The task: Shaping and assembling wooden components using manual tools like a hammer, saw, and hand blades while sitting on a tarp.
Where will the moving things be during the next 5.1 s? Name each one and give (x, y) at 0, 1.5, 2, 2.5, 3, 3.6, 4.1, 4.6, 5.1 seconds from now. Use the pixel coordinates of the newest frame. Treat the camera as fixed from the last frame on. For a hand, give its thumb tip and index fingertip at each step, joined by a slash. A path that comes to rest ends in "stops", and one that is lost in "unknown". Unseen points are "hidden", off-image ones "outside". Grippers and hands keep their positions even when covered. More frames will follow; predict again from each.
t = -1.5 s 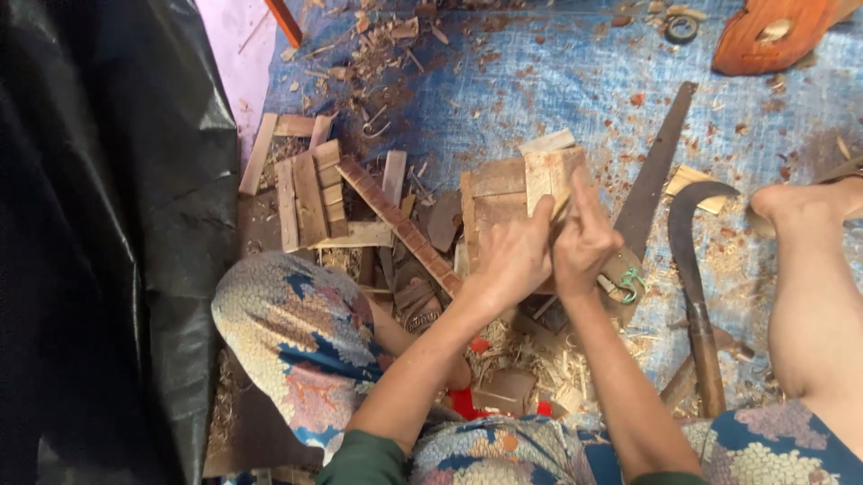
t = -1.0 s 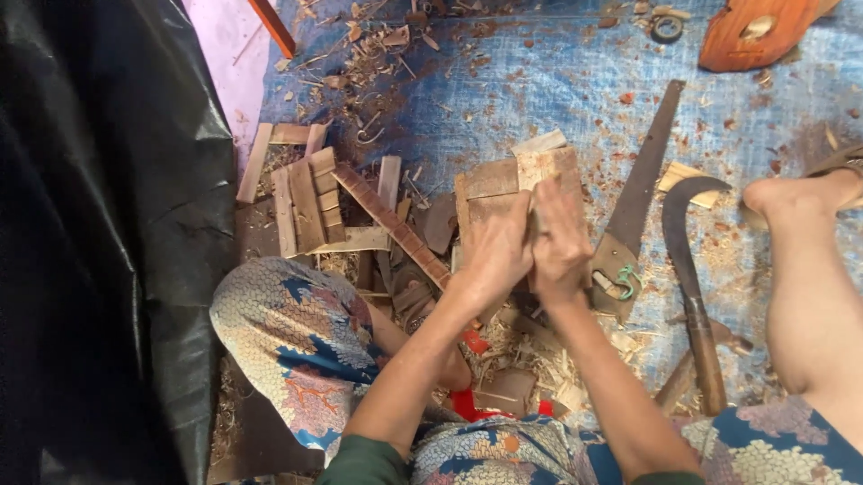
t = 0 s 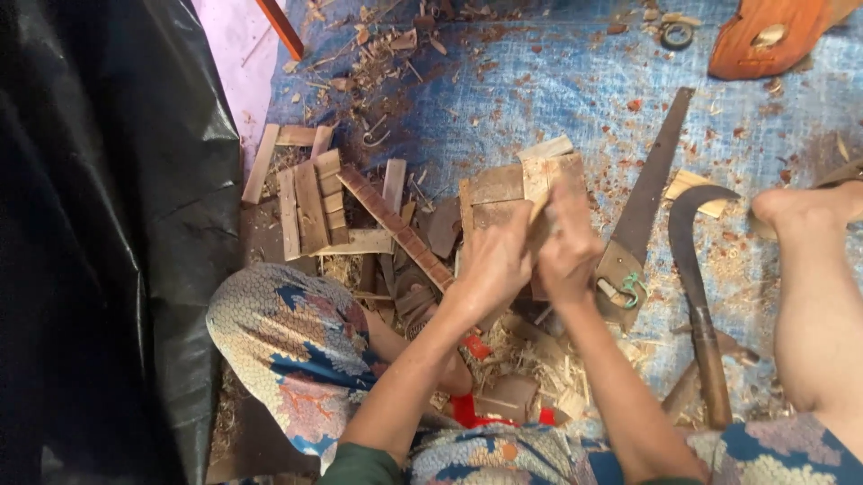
dark red sandpaper piece: hidden hidden hidden hidden hidden (546, 186) (563, 175) (551, 187) (548, 191)
right hand: (554, 199)/(551, 174) (564, 195)/(559, 171) (547, 206)/(549, 186) (553, 195)/(554, 175) (544, 203)/(538, 181) (544, 209)/(539, 183) (569, 192)/(559, 168) (549, 208)/(547, 183) (567, 185)/(562, 164)

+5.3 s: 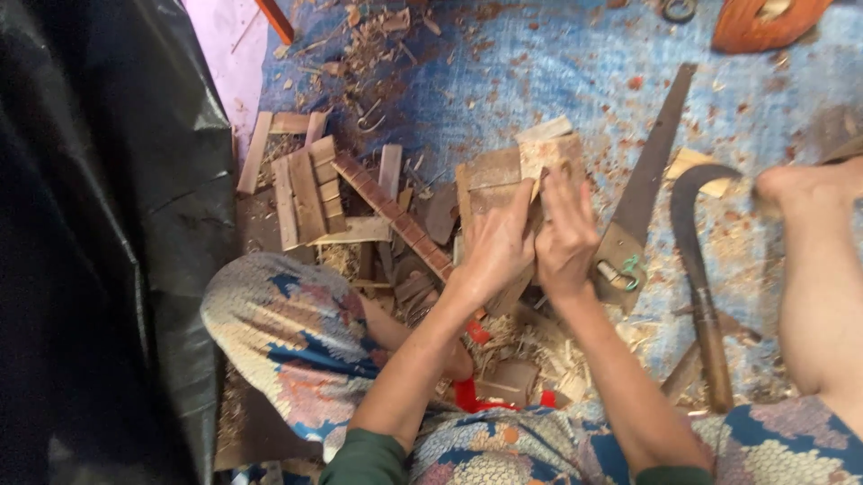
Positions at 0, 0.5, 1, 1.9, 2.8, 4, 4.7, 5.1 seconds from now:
round pale wooden disc: (523, 240) (536, 237) (567, 254) (566, 254) (539, 232) (552, 240) (551, 237) (544, 232)
dark red sandpaper piece: (546, 178) (658, 172) (682, 197) (685, 197) (602, 222) hidden hidden hidden
left hand: (531, 226)/(537, 185) (515, 227)/(528, 163) (520, 244)/(520, 177) (513, 245)/(514, 193) (526, 238)/(557, 204) (550, 236)/(588, 201) (545, 238)/(577, 208) (544, 232)/(572, 193)
right hand: (556, 194)/(543, 168) (658, 187)/(651, 168) (685, 205)/(683, 190) (691, 209)/(698, 189) (605, 210)/(594, 191) (613, 204)/(598, 185) (597, 217)/(582, 193) (587, 211)/(573, 184)

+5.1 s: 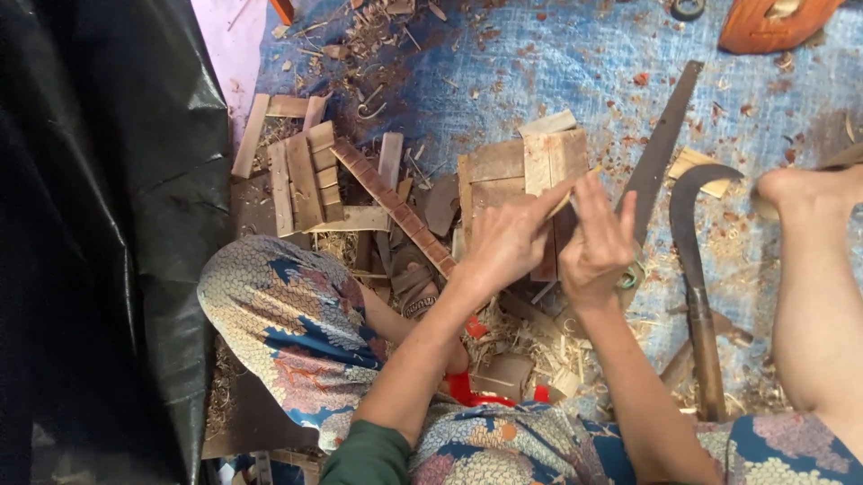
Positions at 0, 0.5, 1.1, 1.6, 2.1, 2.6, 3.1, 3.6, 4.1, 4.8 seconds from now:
right hand: (588, 206)/(576, 178) (606, 198)/(592, 168) (605, 188)/(587, 161) (600, 202)/(587, 174) (602, 192)/(586, 165) (589, 204)/(571, 176) (597, 196)/(577, 165) (586, 208)/(568, 176) (598, 190)/(582, 158) (597, 189)/(578, 155)

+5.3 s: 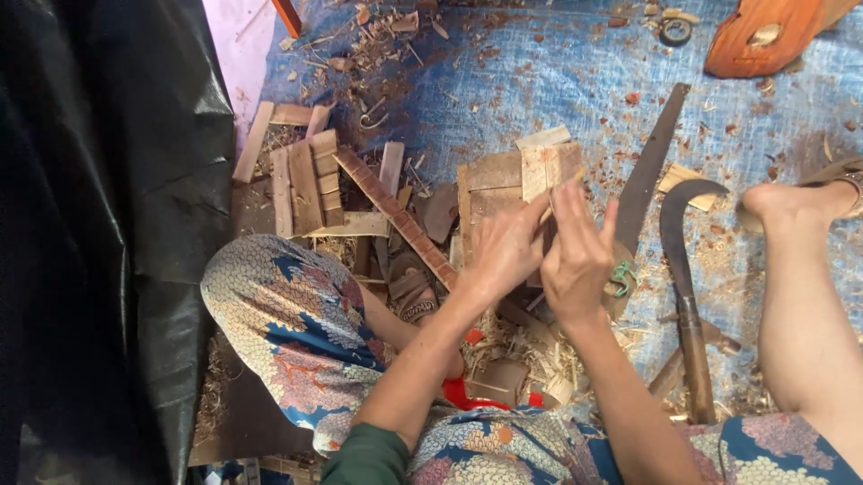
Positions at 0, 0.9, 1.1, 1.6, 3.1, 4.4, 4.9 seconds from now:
round pale wooden disc: (539, 229) (539, 227) (537, 229) (539, 226) (542, 241) (556, 237) (550, 240)
dark red sandpaper piece: hidden hidden hidden hidden (650, 235) (661, 219) (653, 221)
left hand: (545, 228)/(563, 195) (539, 228)/(561, 198) (539, 227)/(562, 198) (543, 226)/(563, 197) (510, 229)/(504, 167) (507, 236)/(501, 213) (489, 204)/(497, 216)
right hand: (569, 215)/(554, 184) (584, 199)/(568, 166) (581, 191)/(564, 161) (584, 203)/(565, 171) (669, 240)/(669, 233) (659, 225)/(663, 217) (654, 227)/(660, 220)

